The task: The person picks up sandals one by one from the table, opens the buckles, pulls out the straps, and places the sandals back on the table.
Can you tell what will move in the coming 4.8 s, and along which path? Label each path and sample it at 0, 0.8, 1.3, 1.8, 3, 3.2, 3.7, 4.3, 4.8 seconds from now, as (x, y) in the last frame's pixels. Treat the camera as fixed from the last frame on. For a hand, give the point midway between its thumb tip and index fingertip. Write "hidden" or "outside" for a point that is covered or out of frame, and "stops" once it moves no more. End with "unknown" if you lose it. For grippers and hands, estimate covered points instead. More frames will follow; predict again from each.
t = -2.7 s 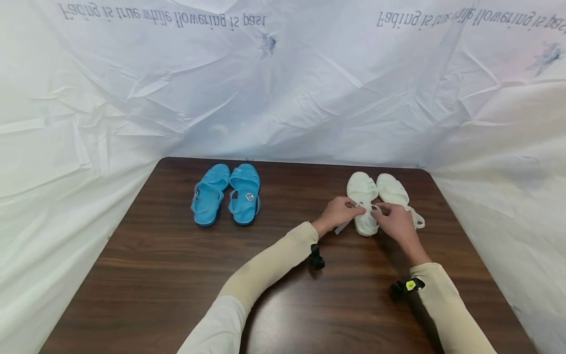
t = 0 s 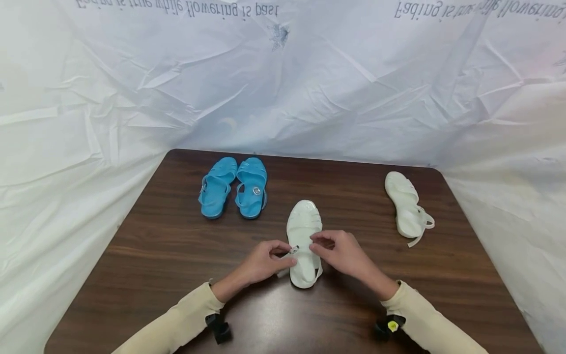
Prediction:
right hand: (311, 246) (293, 254) (293, 256) (291, 259) (292, 259) (293, 258) (292, 258) (293, 259) (297, 260)

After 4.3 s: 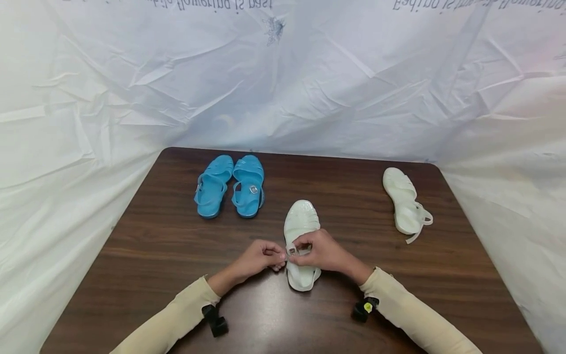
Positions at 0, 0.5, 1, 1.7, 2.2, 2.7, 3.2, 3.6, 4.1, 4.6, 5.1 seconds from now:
left hand: (288, 261) (290, 259) (288, 261) (290, 260) (291, 256) (289, 254) (295, 246) (282, 245) (274, 255) (299, 248) (303, 259)
right hand: (291, 259) (295, 259) (294, 259) (294, 258) (293, 259) (293, 258) (296, 260) (294, 257) (298, 252) (303, 252) (304, 255)

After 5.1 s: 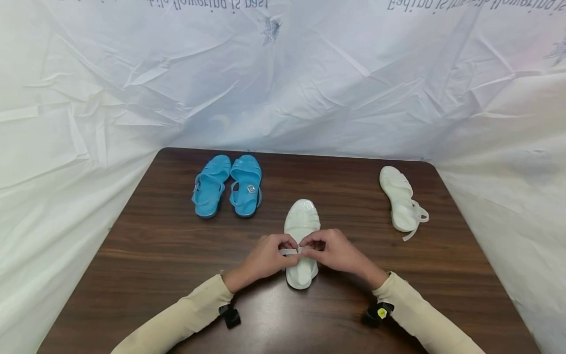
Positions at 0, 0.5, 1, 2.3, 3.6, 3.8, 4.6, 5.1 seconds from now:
right hand: (302, 253) (302, 256) (313, 254) (312, 251) (307, 254) (312, 252) (319, 246) (299, 233)

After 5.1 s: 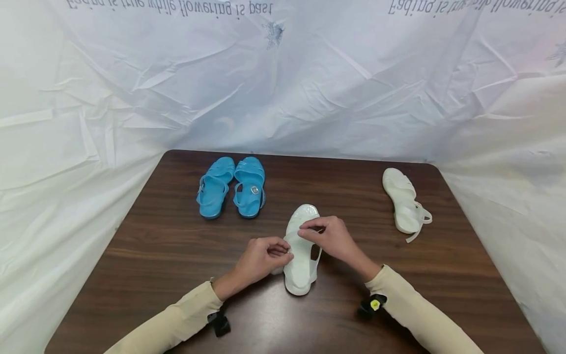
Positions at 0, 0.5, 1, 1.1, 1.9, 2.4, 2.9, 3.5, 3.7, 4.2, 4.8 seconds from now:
white sandal: (302, 249) (301, 248) (303, 249) (303, 249) (302, 248) (310, 238) (334, 216) (361, 198) (365, 197) (374, 197) (375, 198)
left hand: (294, 255) (293, 254) (294, 257) (294, 257) (296, 257) (304, 246) (327, 223) (355, 203) (361, 201) (372, 199) (374, 199)
right hand: (301, 233) (300, 233) (318, 250) (318, 256) (311, 264) (321, 250) (349, 226) (415, 198) (422, 201) (423, 205) (425, 205)

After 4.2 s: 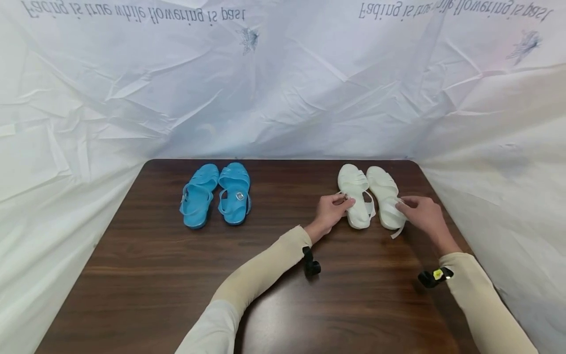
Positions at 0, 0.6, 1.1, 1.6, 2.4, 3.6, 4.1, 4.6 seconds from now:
white sandal: (386, 198) (387, 197) (386, 197) (391, 196) (368, 186) (296, 208) (282, 236) (280, 245)
left hand: (355, 198) (358, 197) (356, 199) (355, 196) (368, 184) (300, 216) (284, 244) (282, 257)
right hand: (404, 201) (406, 200) (405, 203) (415, 195) (392, 182) (311, 214) (296, 244) (293, 257)

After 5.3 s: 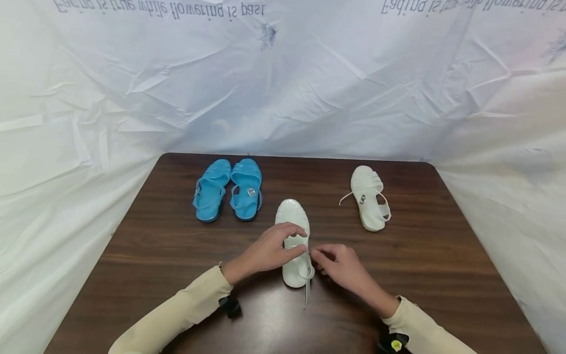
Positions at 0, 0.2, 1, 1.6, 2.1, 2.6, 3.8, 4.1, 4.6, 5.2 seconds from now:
left hand: (308, 244) (315, 246) (309, 260) stops
right hand: (312, 255) (313, 260) (311, 265) (309, 259) (309, 263) (310, 265) (310, 263) (311, 266) stops

